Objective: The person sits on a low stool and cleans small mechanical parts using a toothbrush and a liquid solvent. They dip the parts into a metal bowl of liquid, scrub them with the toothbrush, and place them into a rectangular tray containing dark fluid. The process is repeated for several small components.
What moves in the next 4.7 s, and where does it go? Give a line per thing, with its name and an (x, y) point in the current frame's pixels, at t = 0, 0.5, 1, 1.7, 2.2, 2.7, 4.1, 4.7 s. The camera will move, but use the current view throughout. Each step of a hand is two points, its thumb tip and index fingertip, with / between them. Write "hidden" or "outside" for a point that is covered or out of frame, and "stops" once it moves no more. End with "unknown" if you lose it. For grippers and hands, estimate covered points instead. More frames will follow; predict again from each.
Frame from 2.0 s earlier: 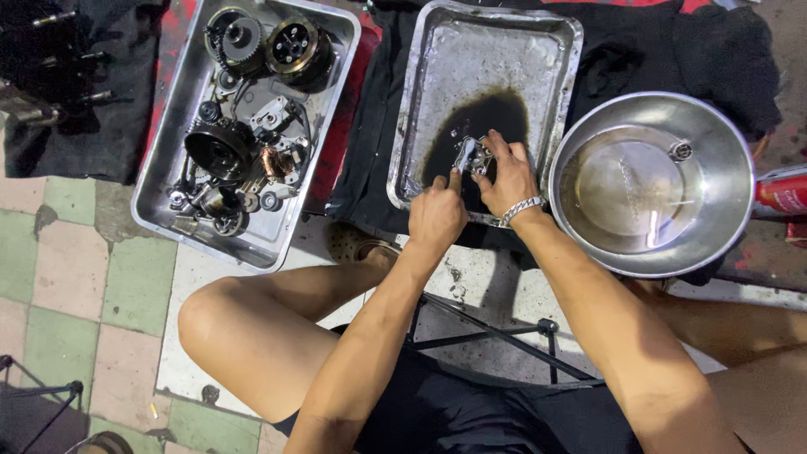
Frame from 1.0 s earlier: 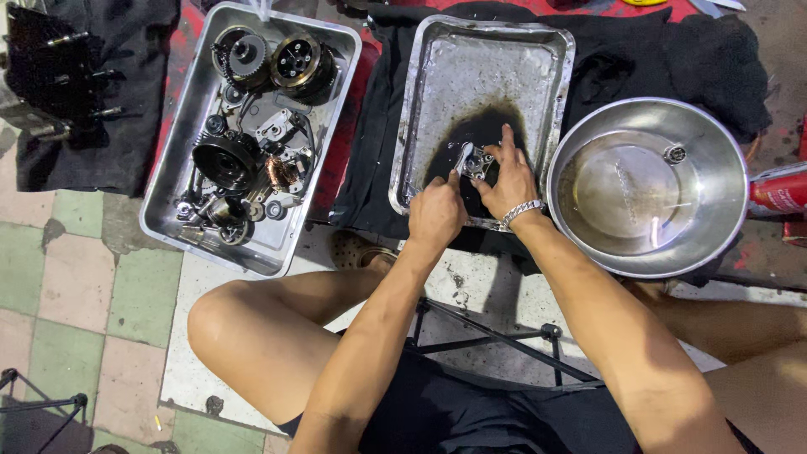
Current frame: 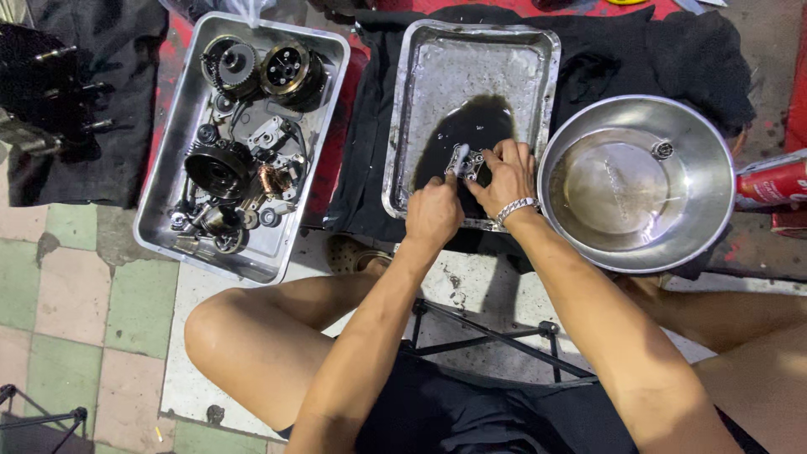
white toothbrush: (455, 166) (467, 175) (454, 167) (465, 164) (466, 166) (464, 173) (439, 176) (453, 186)
left hand: (449, 192)/(450, 173) (455, 200)/(456, 180) (448, 190)/(448, 174) (456, 195)/(457, 168) (453, 200)/(457, 172) (452, 208)/(453, 181) (424, 207)/(430, 180) (437, 218)/(441, 193)

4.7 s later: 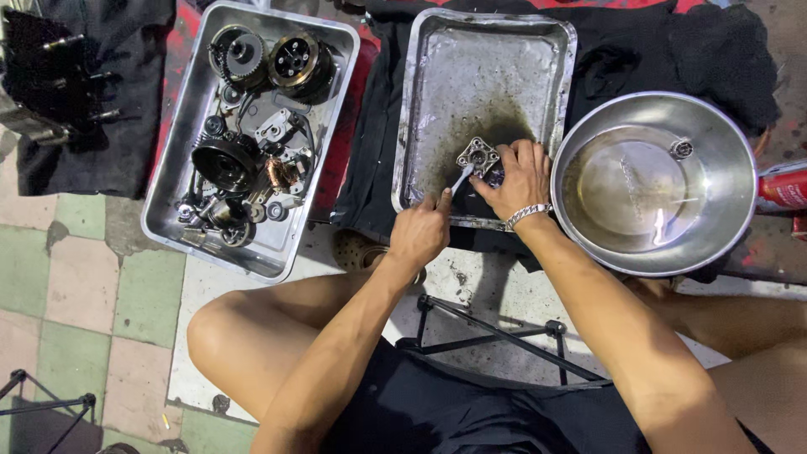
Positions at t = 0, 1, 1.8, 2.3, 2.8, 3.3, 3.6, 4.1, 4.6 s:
white toothbrush: (459, 182) (438, 165) (459, 183) (460, 176) (461, 174) (458, 175) (453, 177) (453, 168) (454, 183)
left hand: (442, 215)/(447, 189) (435, 185)/(435, 178) (450, 215)/(450, 192) (454, 208)/(452, 186) (454, 209)/(451, 182) (452, 209)/(447, 182) (444, 208)/(442, 188) (434, 201)/(441, 172) (438, 209)/(444, 190)
right hand: (474, 178)/(499, 151) (503, 156)/(508, 157) (473, 184)/(483, 149) (471, 185)/(482, 149) (471, 183)/(481, 148) (467, 185)/(478, 150) (466, 183)/(477, 149) (466, 189)/(481, 151) (474, 184)/(475, 134)

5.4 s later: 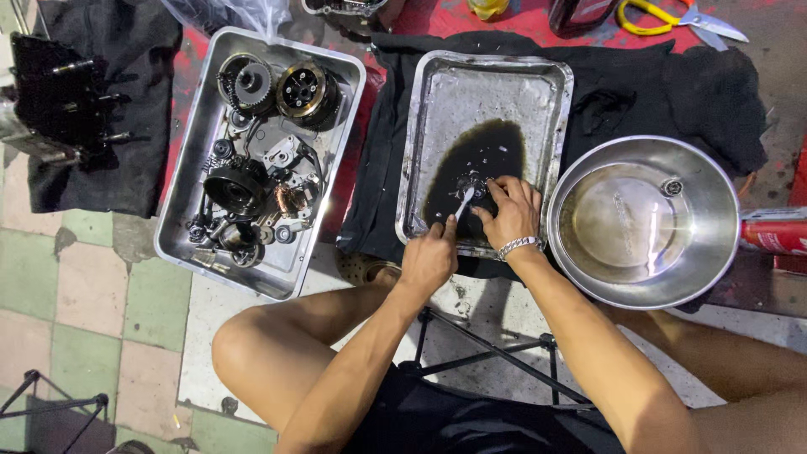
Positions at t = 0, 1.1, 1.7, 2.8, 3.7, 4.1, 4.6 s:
left hand: (448, 241)/(451, 215) (433, 247)/(438, 216) (454, 237)/(456, 212) (447, 233)/(452, 209) (436, 239)/(441, 217) (450, 230)/(451, 208) (443, 241)/(445, 215)
right hand: (476, 210)/(490, 182) (482, 213)/(489, 183) (482, 215)/(487, 185) (483, 214)/(492, 168) (493, 212)/(480, 188) (474, 209)/(481, 191) (478, 205)/(479, 191)

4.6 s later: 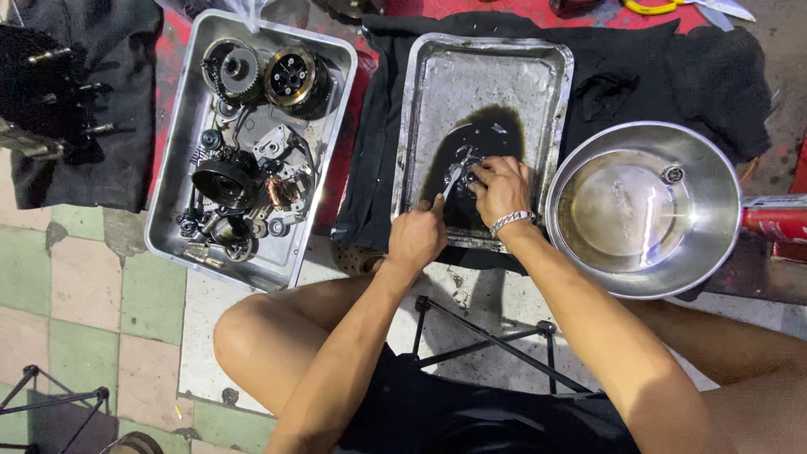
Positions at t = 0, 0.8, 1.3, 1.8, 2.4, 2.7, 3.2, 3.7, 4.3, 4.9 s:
white toothbrush: (448, 188) (451, 186) (460, 180) (449, 186) (449, 203) (463, 197) (499, 202) (494, 201) (488, 209) (491, 198)
left hand: (438, 222)/(439, 195) (431, 219)/(440, 190) (440, 208)/(449, 185) (440, 218)/(440, 193) (447, 219)/(439, 207) (476, 217)/(458, 204) (471, 190)/(457, 174) (467, 191)/(460, 177) stops
right hand: (472, 184)/(474, 169) (474, 185)/(474, 172) (475, 187)/(476, 172) (473, 186)/(475, 172) (484, 213)/(488, 195) (472, 239)/(480, 212) (514, 241)/(508, 208) (509, 238)/(503, 206) (499, 260)/(497, 223) (503, 260)/(501, 209)

